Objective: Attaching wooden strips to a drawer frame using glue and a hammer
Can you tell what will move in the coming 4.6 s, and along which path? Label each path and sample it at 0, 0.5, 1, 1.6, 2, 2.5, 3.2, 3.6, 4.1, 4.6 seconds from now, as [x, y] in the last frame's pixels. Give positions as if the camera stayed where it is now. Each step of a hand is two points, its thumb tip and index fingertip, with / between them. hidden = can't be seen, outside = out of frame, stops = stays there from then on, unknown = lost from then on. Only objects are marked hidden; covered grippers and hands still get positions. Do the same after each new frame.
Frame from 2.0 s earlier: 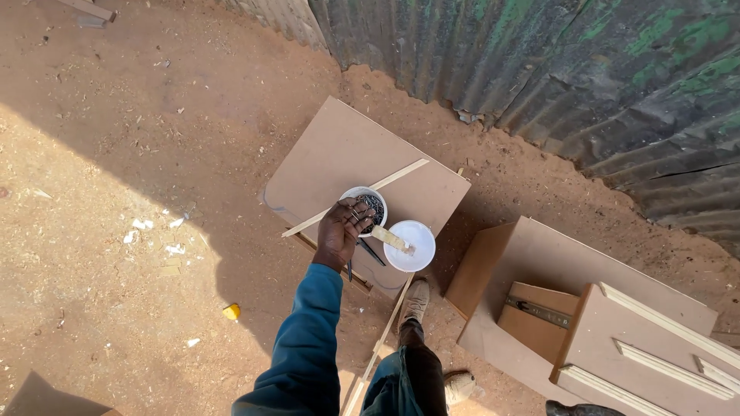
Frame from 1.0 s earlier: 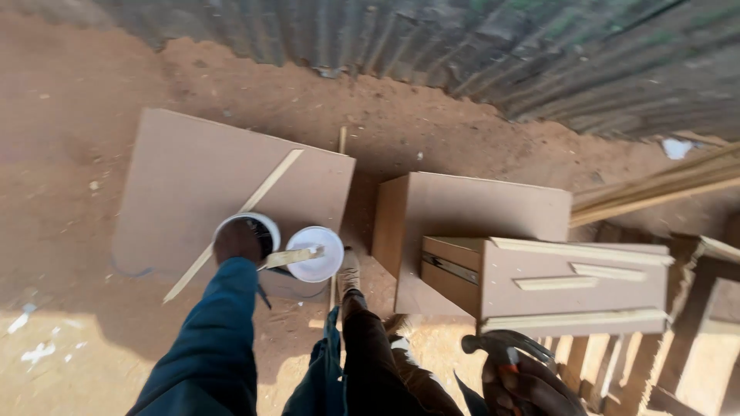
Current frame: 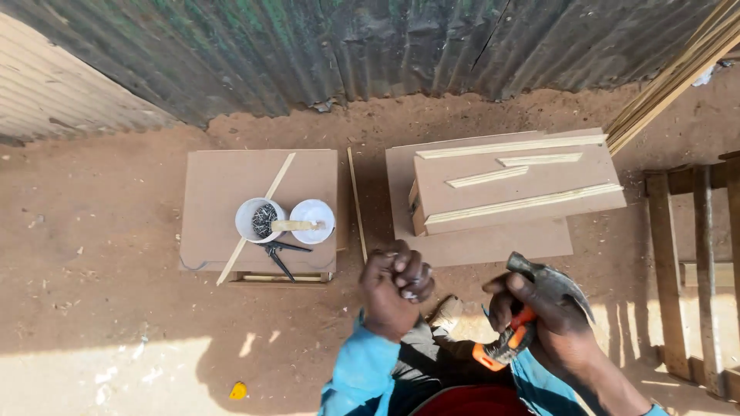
claw hammer with orange and black handle: [527, 312] [668, 391] [730, 387] [725, 395] [728, 394] [640, 355] [690, 243] [690, 336] [680, 330] [682, 304]
handful of small nails: [405, 277] [553, 326] [547, 373] [577, 385] [567, 380] hidden hidden hidden hidden hidden
left hand: [396, 252]/[396, 273] [549, 312]/[554, 332] [548, 332]/[562, 352] [583, 344]/[589, 358] [568, 355]/[592, 375] [610, 356]/[609, 355] [504, 162]/[509, 167] [496, 176]/[500, 180] [508, 169]/[513, 169] [513, 170]/[523, 176]
right hand: [512, 279]/[486, 289] [618, 367]/[602, 366] [686, 355]/[682, 355] [684, 368]/[677, 368] [689, 370]/[681, 366] [615, 355]/[605, 348] [650, 268]/[649, 247] [666, 344]/[668, 350] [663, 345]/[656, 330] [674, 333]/[695, 324]

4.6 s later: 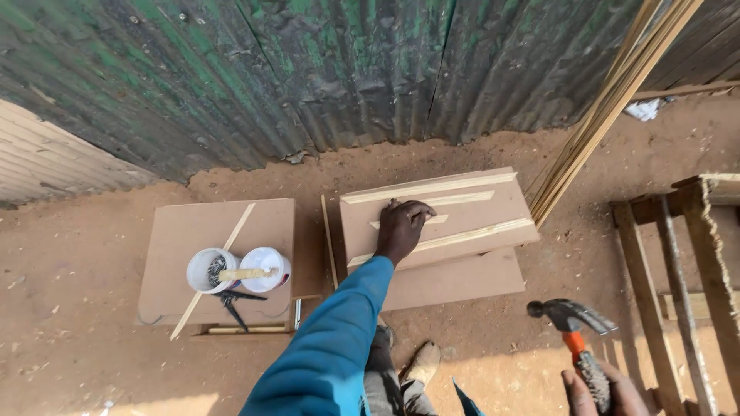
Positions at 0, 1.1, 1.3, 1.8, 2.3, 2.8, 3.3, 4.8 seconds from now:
claw hammer with orange and black handle: [573, 340] [476, 241] [447, 216] [448, 221] [457, 222] [490, 333] [520, 356] [503, 383]
left hand: [423, 213]/[432, 218] [422, 217]/[429, 220] [427, 217]/[430, 218] [423, 217]/[430, 218] [425, 218]/[431, 219] [411, 207]/[425, 200] [369, 299]/[373, 294] outside
right hand: [566, 371]/[588, 360] [477, 286]/[493, 242] [450, 251]/[451, 219] [447, 249]/[449, 219] [455, 249]/[455, 218] [495, 369]/[500, 337] [485, 369]/[494, 338] [471, 385]/[475, 394]

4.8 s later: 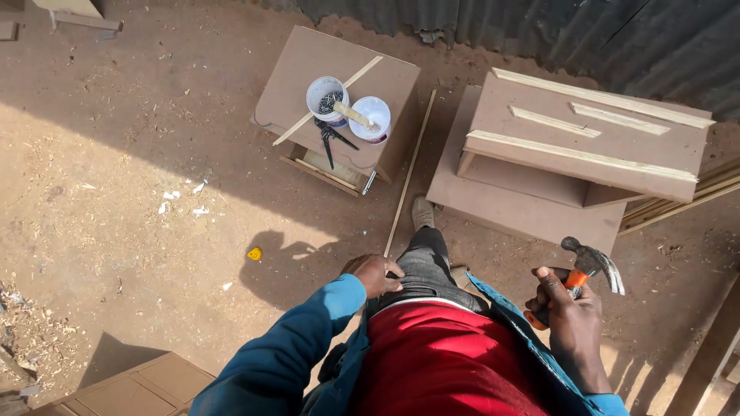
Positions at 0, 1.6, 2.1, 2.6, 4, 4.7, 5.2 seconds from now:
claw hammer with orange and black handle: [576, 278] [526, 229] hidden hidden [591, 172] [577, 168] [577, 116]
left hand: [402, 282]/[402, 272] [478, 190]/[491, 189] [468, 198]/[482, 192] [412, 188]/[418, 185] [532, 102]/[542, 107] stops
right hand: [542, 266]/[539, 277] [495, 223]/[486, 239] unknown

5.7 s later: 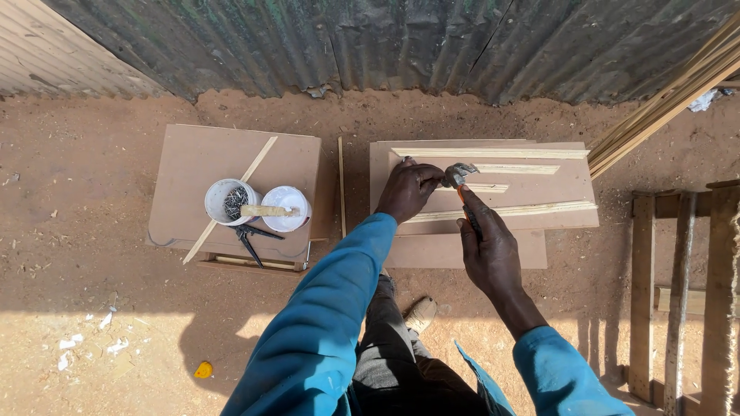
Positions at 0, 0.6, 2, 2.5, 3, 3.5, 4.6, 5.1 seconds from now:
claw hammer with orange and black handle: [461, 190] [474, 182] [512, 266] [558, 271] [575, 275] [594, 293] [726, 277] [693, 230]
handful of small nails: hidden hidden [444, 237] [546, 276] [560, 294] hidden hidden hidden
left hand: [436, 181]/[442, 181] [437, 182]/[442, 183] [454, 242]/[457, 219] [555, 281]/[557, 266] [559, 284]/[559, 269] [587, 303]/[587, 299] [564, 205]/[573, 207] [563, 206]/[567, 206]
right hand: [463, 221]/[464, 188] [469, 218]/[473, 183] [508, 284]/[506, 285] [537, 295]/[546, 306] [565, 303]/[562, 309] [586, 303]/[576, 315] [710, 317]/outside [670, 263]/[710, 231]

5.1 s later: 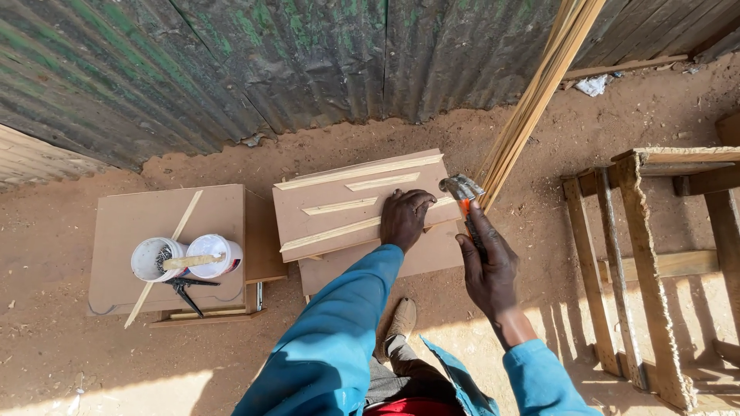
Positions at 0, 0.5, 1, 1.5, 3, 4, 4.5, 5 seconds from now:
claw hammer with orange and black handle: [466, 205] [453, 209] [471, 216] [510, 316] [443, 299] [418, 286] [397, 278] [374, 270]
left hand: [428, 203]/[433, 203] [429, 202]/[433, 203] [426, 205]/[431, 206] [405, 197]/[412, 204] [352, 217]/[362, 213] [364, 221]/[372, 218] unknown
right hand: [461, 235]/[473, 203] [451, 236]/[453, 211] [471, 242]/[476, 214] [504, 337]/[517, 311] [447, 322]/[448, 297] [426, 314]/[424, 282] unknown

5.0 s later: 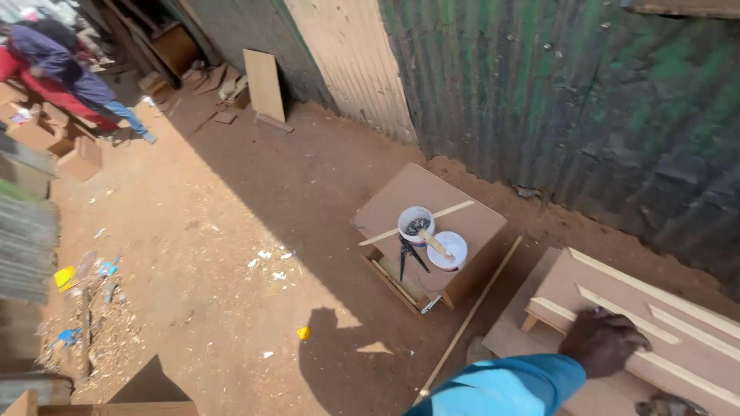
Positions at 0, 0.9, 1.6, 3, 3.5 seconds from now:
claw hammer with orange and black handle: [671, 407] outside outside [721, 409] outside
long pale wooden strip: [661, 363] [661, 363] [661, 363] [649, 361] [682, 352]
left hand: [635, 347]/[646, 348] [637, 349]/[644, 353] [643, 351]/[646, 355] [638, 354]/[644, 359] [649, 341]/[663, 339]
right hand: [582, 370]/[591, 339] outside outside outside/[732, 410] outside

